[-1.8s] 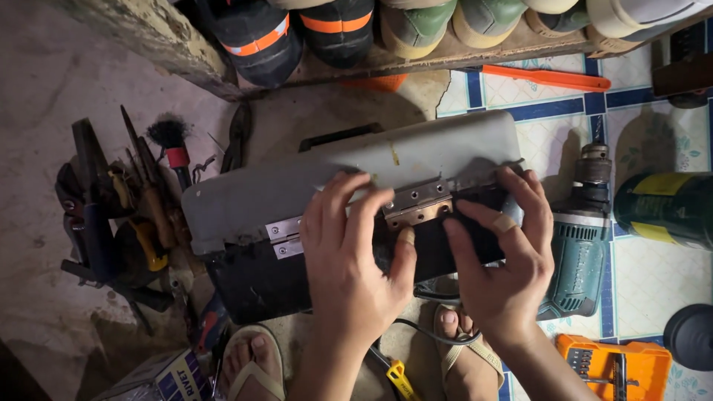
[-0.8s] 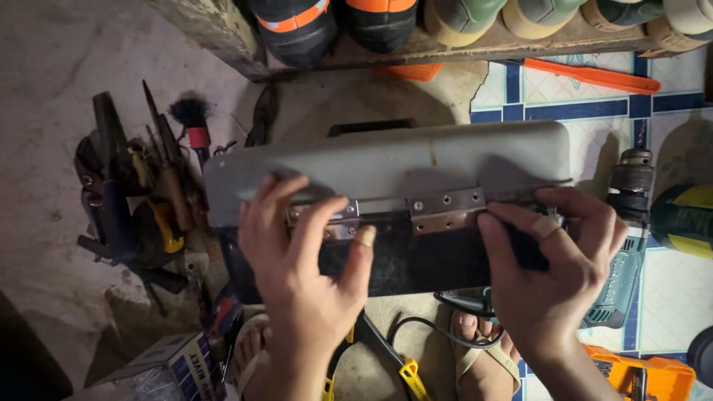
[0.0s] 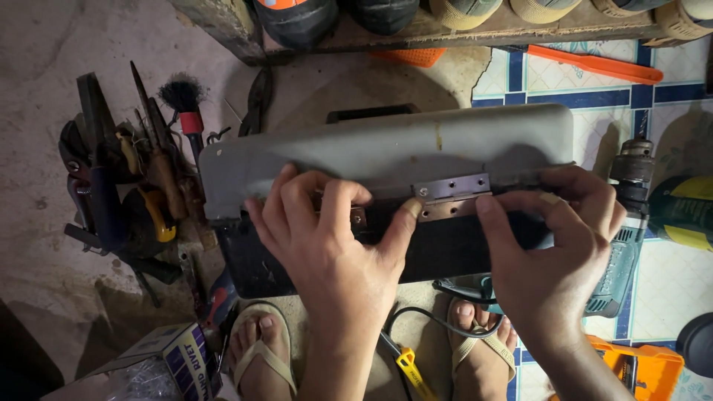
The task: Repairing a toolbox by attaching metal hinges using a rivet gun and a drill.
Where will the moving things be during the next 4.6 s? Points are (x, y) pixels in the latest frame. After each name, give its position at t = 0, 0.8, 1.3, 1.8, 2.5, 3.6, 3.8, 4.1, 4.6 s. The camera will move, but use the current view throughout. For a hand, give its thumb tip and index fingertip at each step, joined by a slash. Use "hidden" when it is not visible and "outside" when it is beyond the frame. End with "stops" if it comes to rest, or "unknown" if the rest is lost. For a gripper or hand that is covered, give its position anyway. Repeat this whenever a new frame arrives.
left hand: (412, 213)/(363, 206) (416, 210)/(366, 205) (421, 209)/(362, 199) (421, 195)/(364, 196) (419, 198)/(365, 196) (412, 196)/(357, 195) (383, 195)/(357, 188) (376, 208)/(357, 190) (409, 204)/(359, 204)
right hand: (487, 205)/(502, 209) (485, 205)/(500, 208) (488, 191)/(502, 194) (481, 185)/(500, 193) (480, 184)/(498, 191) (476, 190)/(490, 190) (479, 199)/(496, 197) stops

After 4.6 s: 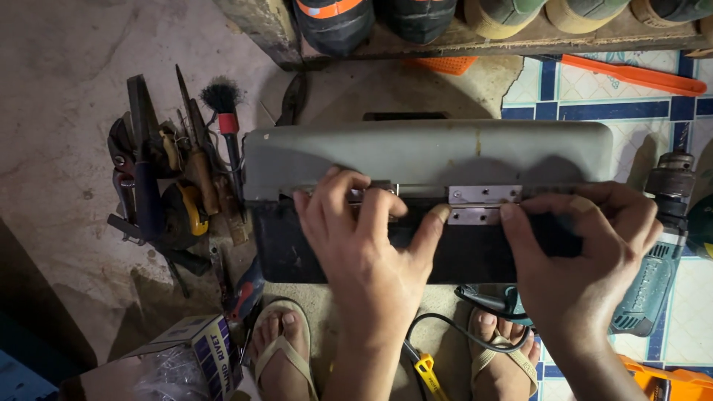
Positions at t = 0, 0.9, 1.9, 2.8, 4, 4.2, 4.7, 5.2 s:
grey and black toolbox: (427, 200) (427, 194) (425, 192) (426, 194) (404, 177) stops
left hand: (443, 216)/(395, 212) (473, 286)/(447, 207) (477, 300)/(446, 200) (477, 294)/(448, 199) (475, 314)/(446, 235) (466, 329)/(443, 259) (412, 335)/(397, 328) (368, 347)/(338, 327)
right hand: (511, 219)/(532, 216) (512, 214)/(532, 213) (507, 206)/(528, 210) (503, 208)/(527, 210) (496, 272)/(523, 253) (473, 292)/(481, 270) (465, 343)/(465, 322) (454, 362)/(448, 339)

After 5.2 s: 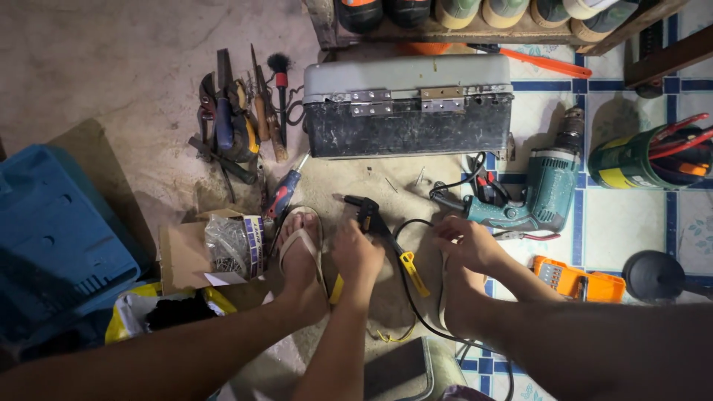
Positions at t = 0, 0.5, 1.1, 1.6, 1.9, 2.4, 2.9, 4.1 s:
small silver blind rivet: hidden hidden hidden hidden hidden (235, 225) (214, 220) hidden
left hand: (375, 241)/(354, 223) (370, 246)/(352, 230) (290, 219)/(286, 220) (240, 256)/(237, 252) (247, 251)/(246, 249) (249, 253)/(246, 251) (218, 222)/(215, 213) (258, 258)/(249, 244)
right hand: (439, 243)/(436, 232) (455, 229)/(454, 219) (411, 189)/(404, 158) (240, 231)/(242, 229) (244, 238)/(240, 236) (230, 232)/(231, 227) (221, 212)/(216, 209) (258, 232)/(255, 225)

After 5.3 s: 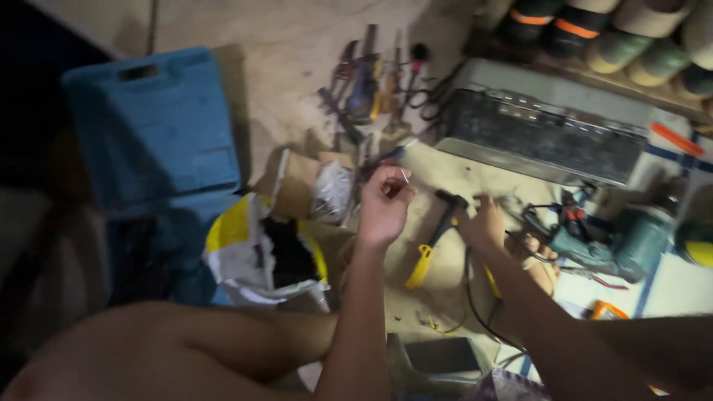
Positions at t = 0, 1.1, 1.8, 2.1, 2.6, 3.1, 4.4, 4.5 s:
black rivet gun with yellow handles: (450, 221) (476, 205) (473, 205) (477, 203) (480, 199) (481, 196) (562, 220) (587, 226)
small silver blind rivet: (404, 178) (488, 148) (585, 127) (602, 117) (605, 118) hidden hidden hidden
left hand: (412, 185)/(408, 177) (494, 123)/(486, 146) (623, 81)/(567, 92) (645, 72)/(580, 87) (652, 76)/(578, 91) (631, 97)/(559, 121) (582, 236)/(603, 192) (602, 248)/(630, 210)
right hand: (457, 210)/(476, 196) (497, 227)/(493, 222) (474, 238)/(485, 228) (480, 240)/(493, 225) (484, 238)/(496, 220) (487, 239)/(500, 226) (669, 187)/(646, 142) outside/(700, 120)

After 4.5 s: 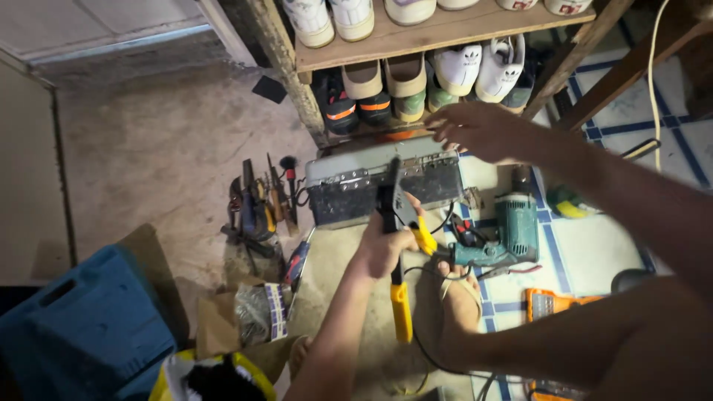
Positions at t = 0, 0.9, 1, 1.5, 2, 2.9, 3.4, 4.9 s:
black rivet gun with yellow handles: (397, 228) (410, 216) (410, 213) (415, 206) (417, 209) (408, 214) (415, 212) (419, 218)
left hand: (410, 239)/(412, 205) (421, 197)/(428, 204) (422, 193)/(427, 201) (434, 183)/(433, 193) (442, 174)/(430, 194) (427, 244)/(406, 254) (435, 240)/(417, 258) (437, 251)/(422, 251)
right hand: (444, 135)/(427, 128) (440, 168)/(422, 163) (442, 169)/(421, 163) (440, 170)/(424, 153) (448, 229)/(423, 235) (406, 269)/(406, 258) (423, 278)/(407, 261) (421, 286)/(413, 255)

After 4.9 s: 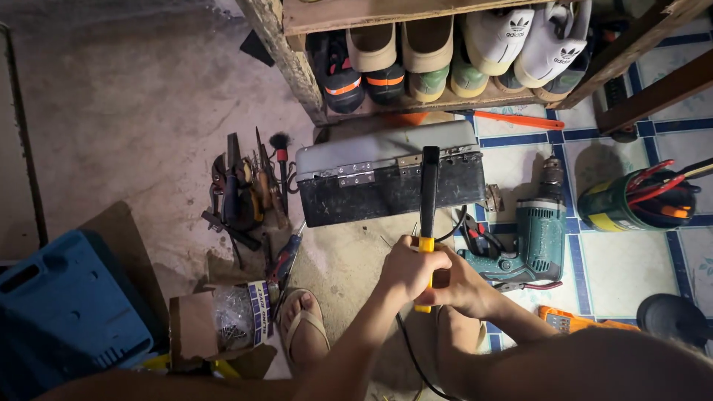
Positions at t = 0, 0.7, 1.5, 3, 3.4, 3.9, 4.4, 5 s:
black rivet gun with yellow handles: (428, 217) (417, 208) (434, 202) (417, 196) (421, 202) (418, 198) (413, 192) (424, 196)
left hand: (446, 260)/(427, 254) (431, 236)/(429, 248) (459, 230)/(426, 230) (444, 226)/(429, 241) (445, 238)/(446, 250) (434, 235)/(422, 242) (440, 201)/(426, 214) (452, 223)/(451, 234)
right hand: (424, 299)/(417, 257) (431, 265)/(426, 248) (452, 252)/(417, 256) (418, 246)/(413, 246) (441, 250)/(419, 249) (429, 253)/(416, 237) (415, 242)/(411, 246) (438, 250)/(416, 245)

